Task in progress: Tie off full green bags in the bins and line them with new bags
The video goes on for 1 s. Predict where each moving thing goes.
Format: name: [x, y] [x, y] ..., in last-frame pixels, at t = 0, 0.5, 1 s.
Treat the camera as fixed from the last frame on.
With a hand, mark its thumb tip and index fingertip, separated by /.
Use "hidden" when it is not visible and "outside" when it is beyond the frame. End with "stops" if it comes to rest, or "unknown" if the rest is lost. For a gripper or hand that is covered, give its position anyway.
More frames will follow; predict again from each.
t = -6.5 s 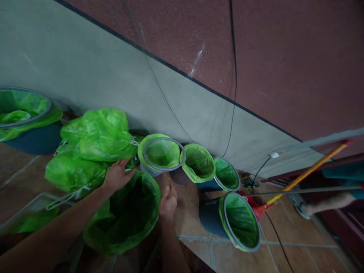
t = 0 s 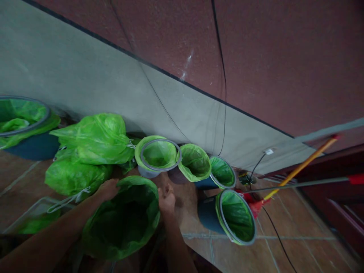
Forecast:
dark blue waste bin: [122, 218] [135, 216] [134, 217]
green bin liner bag: [122, 217] [135, 215] [134, 216]
right hand: [160, 190]/[166, 184] [166, 191]/[166, 186] [155, 180]/[154, 182]

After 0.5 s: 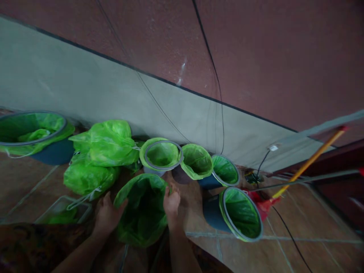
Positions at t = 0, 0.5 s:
left hand: [125, 197]/[112, 193] [143, 177]/[142, 181]
right hand: [169, 187]/[170, 183] [160, 178]/[159, 181]

